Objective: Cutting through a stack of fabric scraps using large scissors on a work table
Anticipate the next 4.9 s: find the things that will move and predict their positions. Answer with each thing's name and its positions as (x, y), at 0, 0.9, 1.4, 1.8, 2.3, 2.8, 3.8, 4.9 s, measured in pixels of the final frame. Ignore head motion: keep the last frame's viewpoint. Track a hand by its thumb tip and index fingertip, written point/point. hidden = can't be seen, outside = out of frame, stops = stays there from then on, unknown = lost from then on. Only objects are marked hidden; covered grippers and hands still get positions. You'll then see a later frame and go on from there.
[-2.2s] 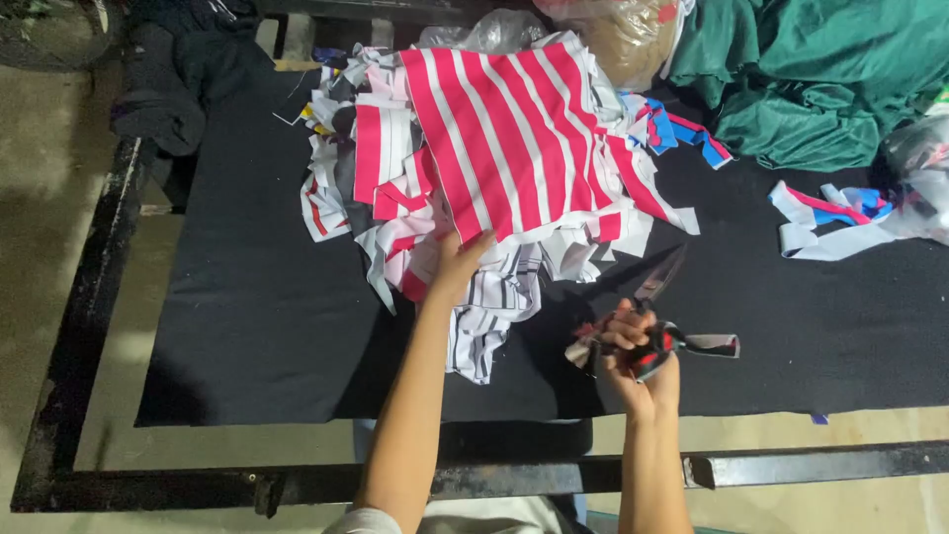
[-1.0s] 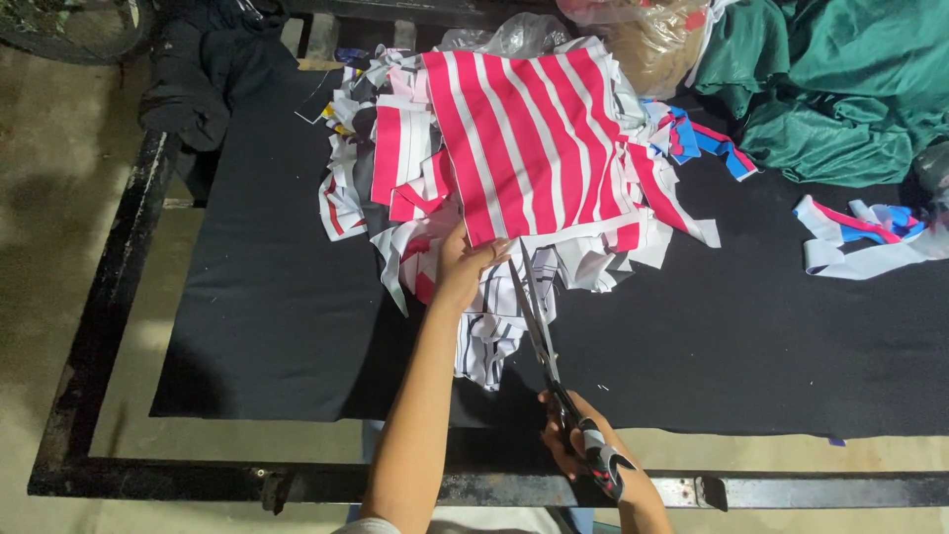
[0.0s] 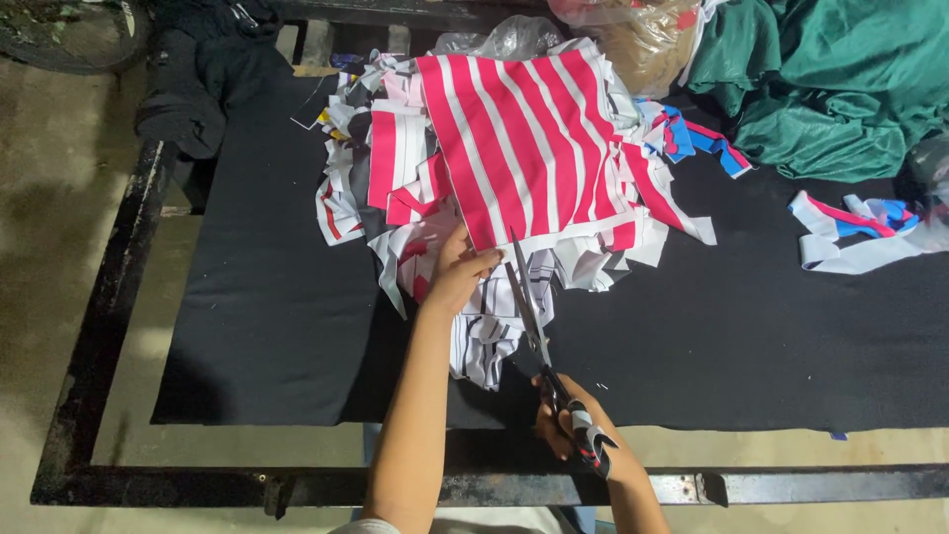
large scissors: (543, 360) (533, 323) stops
right hand: (563, 414)/(529, 391) (533, 370)/(522, 354) (534, 369)/(523, 355) (537, 371)/(525, 355) (533, 380)/(524, 357) (534, 373)/(523, 360) (540, 373)/(525, 361) (533, 370)/(524, 360)

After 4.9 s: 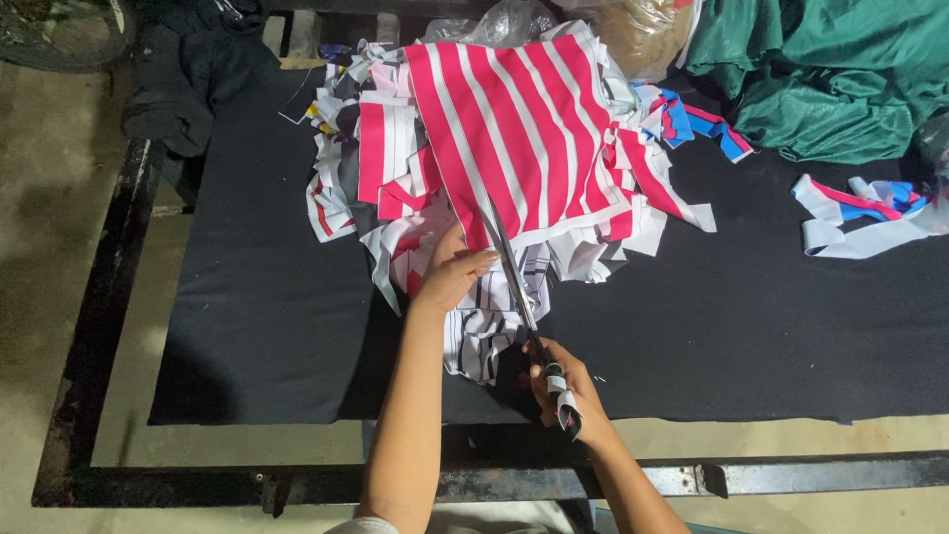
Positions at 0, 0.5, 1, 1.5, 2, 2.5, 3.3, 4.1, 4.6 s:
large scissors: (528, 325) (527, 324) (527, 324) (526, 322) (579, 388) (635, 293) (534, 333) (530, 331) (529, 313)
left hand: (494, 255)/(484, 216) (493, 256)/(484, 227) (494, 256)/(485, 222) (493, 255)/(482, 217) (483, 243)/(456, 246) (476, 234)/(468, 230) (465, 214)/(465, 202) (485, 223)/(484, 215) (488, 243)/(487, 228)
right hand: (528, 365)/(518, 356) (530, 365)/(518, 355) (528, 364)/(518, 355) (527, 366)/(516, 356) (622, 469)/(579, 433) (570, 378)/(594, 313) (541, 388)/(526, 371) (534, 395)/(523, 371) (532, 367)/(524, 360)

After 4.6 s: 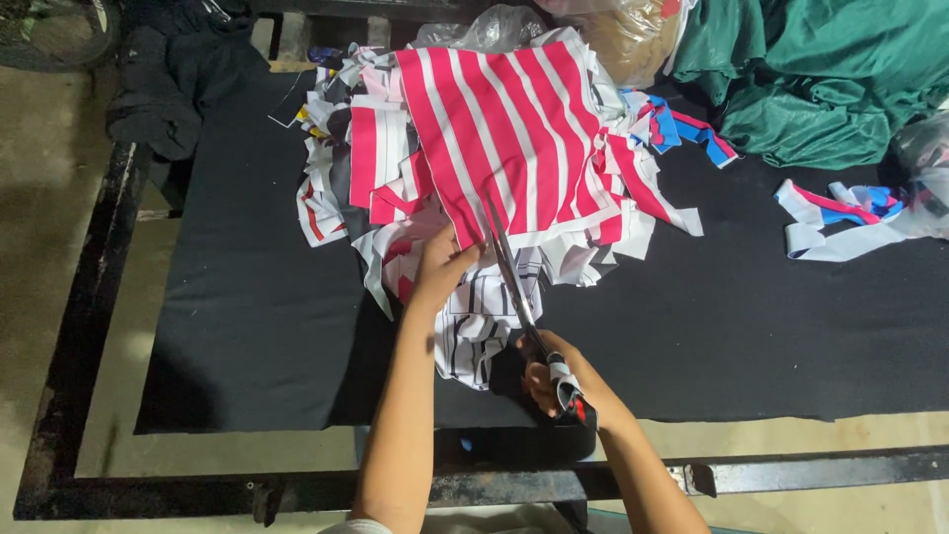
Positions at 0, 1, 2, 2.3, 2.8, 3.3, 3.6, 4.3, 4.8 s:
large scissors: (523, 314) (506, 296) (512, 297) stops
left hand: (482, 245)/(482, 230) (477, 225)/(475, 225) (488, 225)/(477, 236) stops
right hand: (527, 368)/(519, 361) (500, 344)/(499, 326) (504, 336)/(506, 343) stops

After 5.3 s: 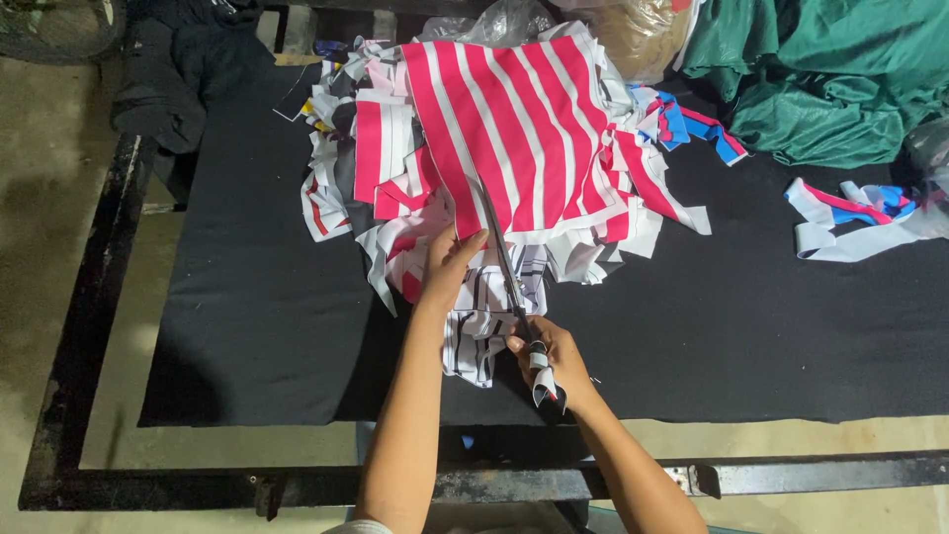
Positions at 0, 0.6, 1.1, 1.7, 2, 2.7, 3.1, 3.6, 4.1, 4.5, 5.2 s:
large scissors: (517, 306) (571, 367) (691, 255) (710, 274) stops
red and white striped fabric piece: (507, 136) (507, 137) (502, 135) (503, 135) (507, 139) (507, 141) (507, 143) (506, 134) (509, 137) (510, 144) (529, 180)
left hand: (497, 226)/(487, 231) (467, 224)/(444, 224) (473, 224)/(467, 229) (460, 220)/(429, 193) (485, 250)/(474, 206) (505, 254)/(497, 221) (497, 235)/(495, 231) (494, 224)/(497, 220) (522, 242)/(520, 246) (528, 247)/(524, 258) (532, 334)/(489, 323)
right hand: (504, 338)/(507, 344) (566, 411)/(574, 358) (673, 296)/(692, 294) (607, 268)/(626, 233) (554, 249)/(552, 228) (563, 285)/(555, 277) (576, 311)/(575, 266) (523, 263)/(517, 249) (541, 257)/(563, 219) (537, 265)/(556, 230) (653, 234)/(639, 226)

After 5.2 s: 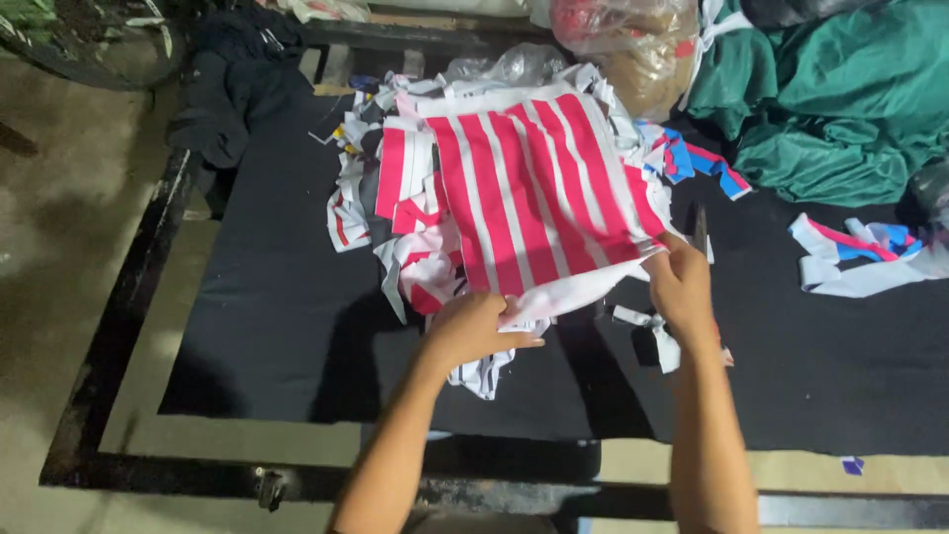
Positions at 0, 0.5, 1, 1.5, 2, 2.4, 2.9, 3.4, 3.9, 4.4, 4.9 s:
red and white striped fabric piece: (537, 200) (549, 174) (543, 122) (532, 174) (530, 182) (531, 179) (528, 176) (530, 177) (529, 177) (528, 177) (525, 183)
left hand: (533, 341)/(494, 331) (484, 146)/(472, 144) (498, 207)/(496, 194) (523, 283)/(497, 274) (496, 258)/(474, 246) (498, 253)/(473, 240) (484, 244)/(457, 225) (500, 266)/(462, 230) (501, 264)/(459, 221) (498, 259)/(491, 236) (502, 262)/(504, 254)
right hand: (654, 255)/(641, 248) (667, 123)/(673, 118) (669, 138)/(654, 108) (662, 258)/(667, 229) (586, 272)/(599, 264) (604, 266)/(606, 258) (601, 262)/(602, 260) (601, 264)/(604, 263) (598, 267)/(602, 263) (599, 269)/(605, 266) (600, 274)/(606, 268)

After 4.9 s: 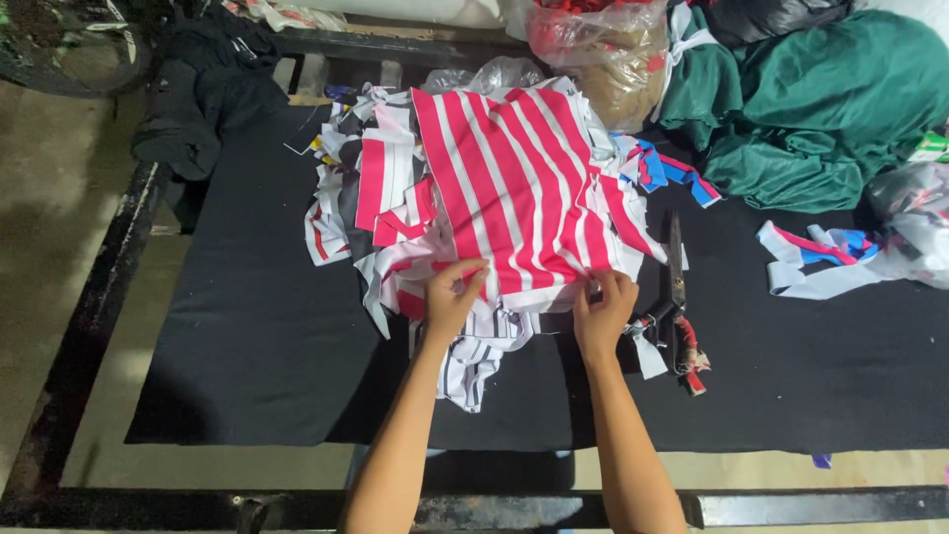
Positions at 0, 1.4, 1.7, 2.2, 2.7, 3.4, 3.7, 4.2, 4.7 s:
large scissors: (678, 295) (678, 295) (678, 295) (678, 295) (678, 295) (679, 300) (671, 312) (619, 369) (543, 407)
left hand: (488, 271)/(490, 263) (487, 275)/(473, 244) (488, 271)/(475, 244) (483, 271)/(466, 246) (484, 270)/(467, 247) (494, 269)/(467, 268) (492, 269)/(489, 274) (477, 265)/(474, 256) (480, 262)/(482, 247)
right hand: (584, 281)/(589, 275) (582, 283)/(586, 275) (581, 284)/(585, 275) (579, 281)/(587, 274) (584, 282)/(592, 274) (652, 335)/(675, 339) (653, 333)/(654, 335) (646, 408)/(600, 414) (566, 486)/(538, 468)

